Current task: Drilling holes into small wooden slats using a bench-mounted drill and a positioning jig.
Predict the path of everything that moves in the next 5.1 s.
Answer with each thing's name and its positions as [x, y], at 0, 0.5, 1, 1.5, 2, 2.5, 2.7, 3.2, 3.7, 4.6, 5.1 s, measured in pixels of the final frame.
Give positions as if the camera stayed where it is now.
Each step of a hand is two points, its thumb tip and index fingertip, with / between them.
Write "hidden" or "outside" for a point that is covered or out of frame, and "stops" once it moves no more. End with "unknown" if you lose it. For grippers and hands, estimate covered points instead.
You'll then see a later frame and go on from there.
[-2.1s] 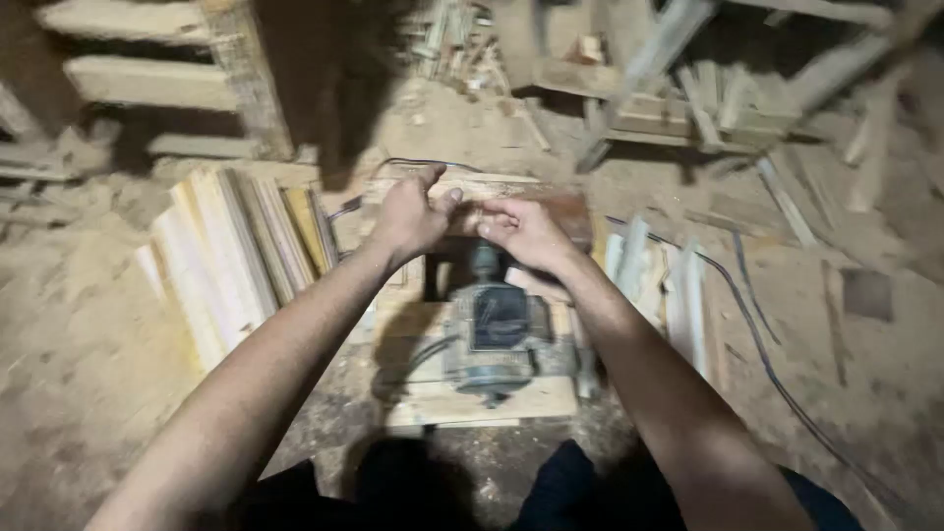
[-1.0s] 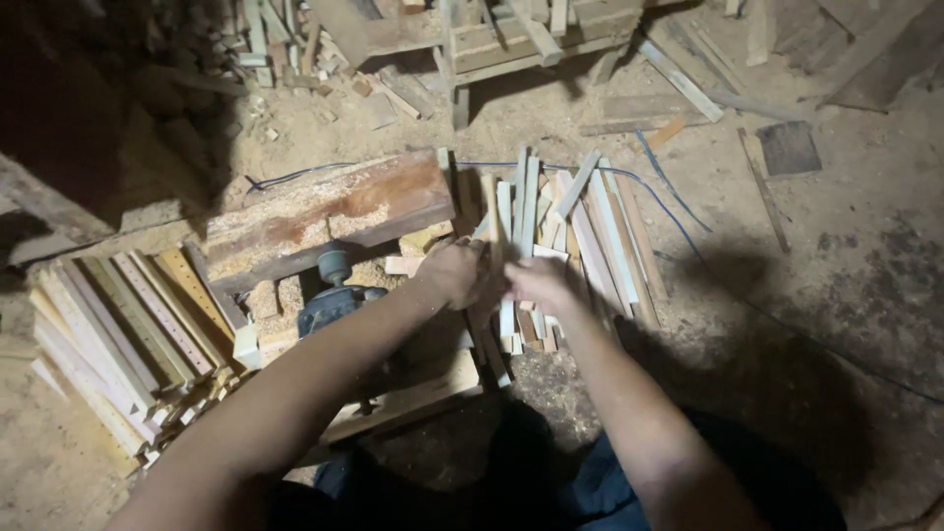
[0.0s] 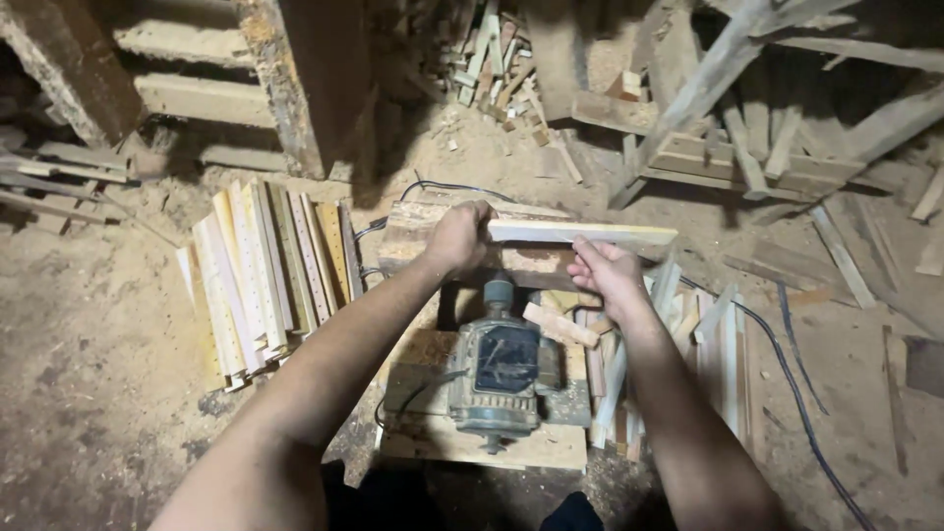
pale cream wooden slat: [572, 233] [554, 237] [564, 234] [573, 237] [577, 237] [576, 238] [576, 238] [577, 240] [565, 236] [564, 240] [551, 237]
left hand: [488, 244]/[492, 225] [475, 248]/[478, 227] [480, 240]/[480, 228] [486, 246]/[486, 231] [488, 245]/[489, 232] [490, 244]/[492, 231] [491, 244]/[491, 232] [489, 245]/[490, 236] [490, 241]/[486, 230] [485, 249]/[479, 237] [471, 246]/[463, 234]
right hand: [577, 238]/[579, 249] [534, 243]/[534, 227] [525, 248]/[544, 221] [532, 246]/[550, 233] [533, 245]/[555, 235] [534, 246]/[554, 236] [535, 246]/[555, 235] [536, 248]/[555, 237] [528, 245]/[544, 233] [521, 248]/[539, 236] [541, 245]/[561, 233]

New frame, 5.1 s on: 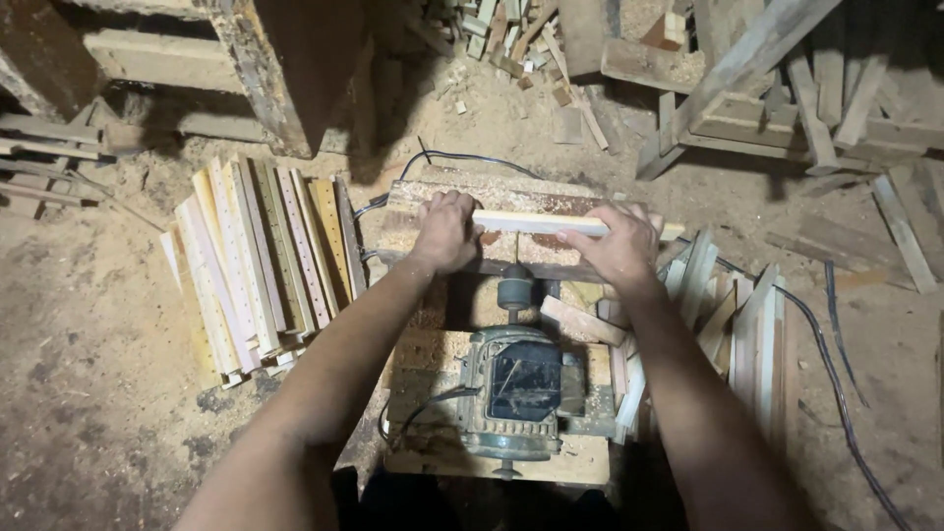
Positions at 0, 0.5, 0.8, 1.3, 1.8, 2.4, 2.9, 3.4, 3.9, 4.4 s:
pale cream wooden slat: [574, 226] [572, 229] [559, 222] [554, 226] [541, 223] [537, 224] [527, 221] [520, 223] [504, 219] [499, 222]
left hand: [480, 235]/[470, 220] [477, 240]/[467, 227] [488, 233]/[481, 219] [485, 231]/[477, 216] [478, 234]/[467, 214] [491, 236]/[478, 218] [499, 236]/[495, 216] [497, 235]/[486, 219] stops
right hand: [562, 237]/[586, 223] [560, 241]/[584, 228] [548, 236]/[573, 223] [544, 237]/[567, 224] [550, 235]/[575, 216] [559, 235]/[581, 224] [545, 233]/[570, 222] [539, 237]/[562, 224] [553, 235]/[570, 218] [546, 239]/[566, 226]

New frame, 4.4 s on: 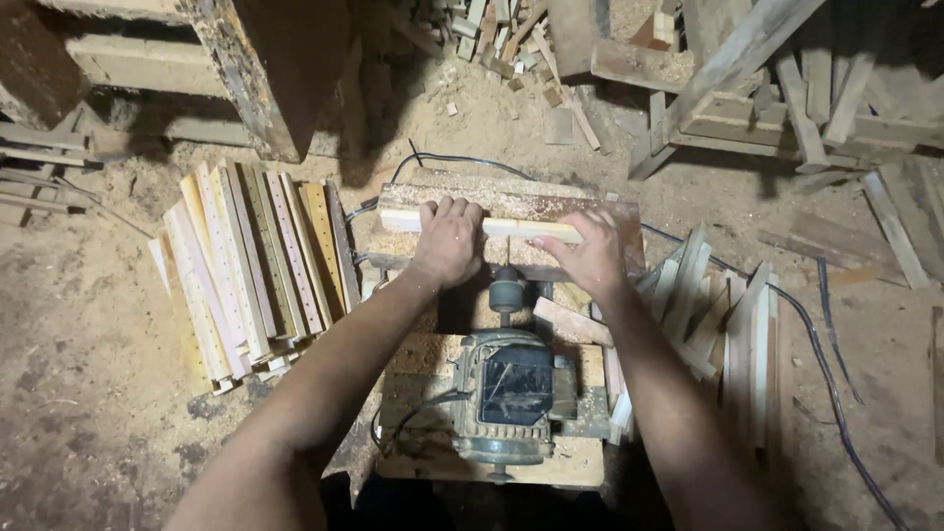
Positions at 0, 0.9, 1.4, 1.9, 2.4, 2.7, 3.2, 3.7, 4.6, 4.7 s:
pale cream wooden slat: [491, 226] [475, 225] [458, 222] [454, 225] [439, 220] [436, 222] [420, 222] [419, 222] [383, 230] [327, 241]
left hand: [484, 245]/[475, 228] [487, 243]/[477, 228] [487, 238]/[480, 222] [484, 243]/[477, 227] [485, 236]/[478, 220] [482, 243]/[476, 226] [482, 239]/[480, 222] [482, 241]/[474, 227] [376, 251]/[373, 242] [342, 264]/[340, 259]
right hand: [538, 243]/[558, 229] [526, 243]/[543, 224] [535, 239]/[547, 222] [535, 244]/[546, 229] [532, 237]/[540, 223] [533, 244]/[540, 230] [530, 238]/[529, 225] [527, 239]/[528, 227] [513, 231]/[514, 217] [448, 236]/[449, 224]

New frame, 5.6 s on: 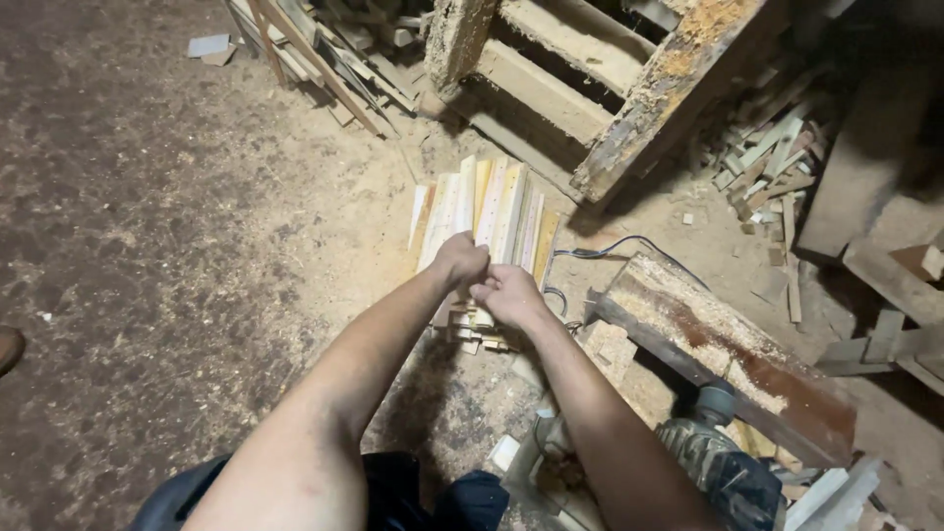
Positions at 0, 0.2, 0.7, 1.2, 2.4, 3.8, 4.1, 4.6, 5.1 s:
pale cream wooden slat: [462, 236] [440, 252] stops
pinkish tan wooden slat: hidden hidden hidden hidden outside [821, 393] [831, 394] [831, 397] [817, 388]
left hand: [485, 249]/[478, 248] [512, 245]/[499, 235] [764, 349]/[757, 319] outside/[907, 525] outside [718, 335]/[721, 327] stops
right hand: [469, 298]/[474, 288] [515, 284]/[522, 258] [748, 377]/[760, 344] outside outside [768, 373]/[786, 361] [776, 373]/[795, 369] [776, 374]/[792, 370] [764, 367]/[781, 363]

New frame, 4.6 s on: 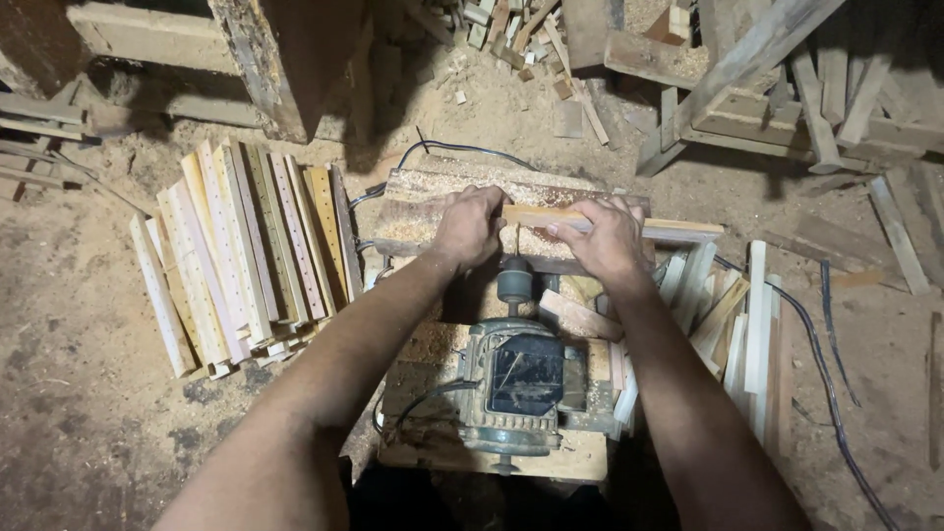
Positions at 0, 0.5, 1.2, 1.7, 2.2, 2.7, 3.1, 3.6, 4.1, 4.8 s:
pinkish tan wooden slat: [609, 224] [598, 222] [597, 228] [576, 219] [578, 224] [561, 219] [561, 223] [544, 215] [538, 219] [533, 213]
left hand: [502, 227]/[501, 214] [503, 224]/[497, 210] [498, 227]/[489, 216] [481, 222]/[472, 208] [482, 225]/[470, 214] [494, 228]/[485, 212] [493, 232]/[484, 217] [478, 225]/[467, 210] [477, 228]/[465, 213] [488, 223]/[480, 208]
right hand: [555, 231]/[568, 218] [546, 229]/[560, 215] [539, 233]/[553, 220] [563, 229]/[578, 215] [563, 234]/[579, 224] [548, 227]/[563, 217] [547, 235]/[563, 220] [570, 232]/[591, 213] [572, 233]/[591, 219] [577, 232]/[597, 205]

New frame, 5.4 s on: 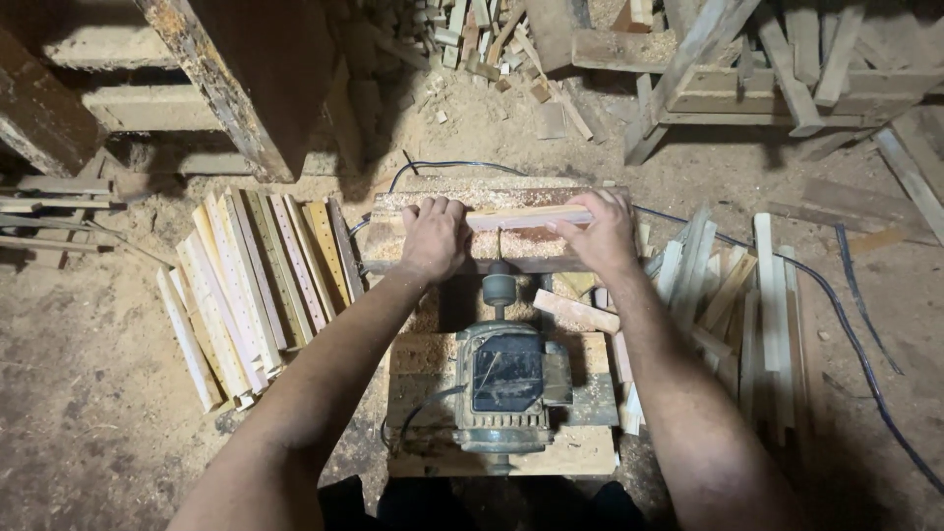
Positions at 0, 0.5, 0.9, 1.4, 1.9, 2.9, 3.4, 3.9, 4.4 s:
pinkish tan wooden slat: [501, 218] [481, 217] [480, 219] [478, 221] [463, 218] [445, 219] [443, 222] [431, 222] [425, 225]
right hand: [557, 228]/[568, 208] [550, 228]/[563, 208] [539, 229]/[553, 210] [537, 232]/[552, 213] [540, 227]/[549, 207] [535, 226]/[540, 209] [535, 231]/[541, 213] [524, 228]/[526, 214] [525, 232]/[529, 217]

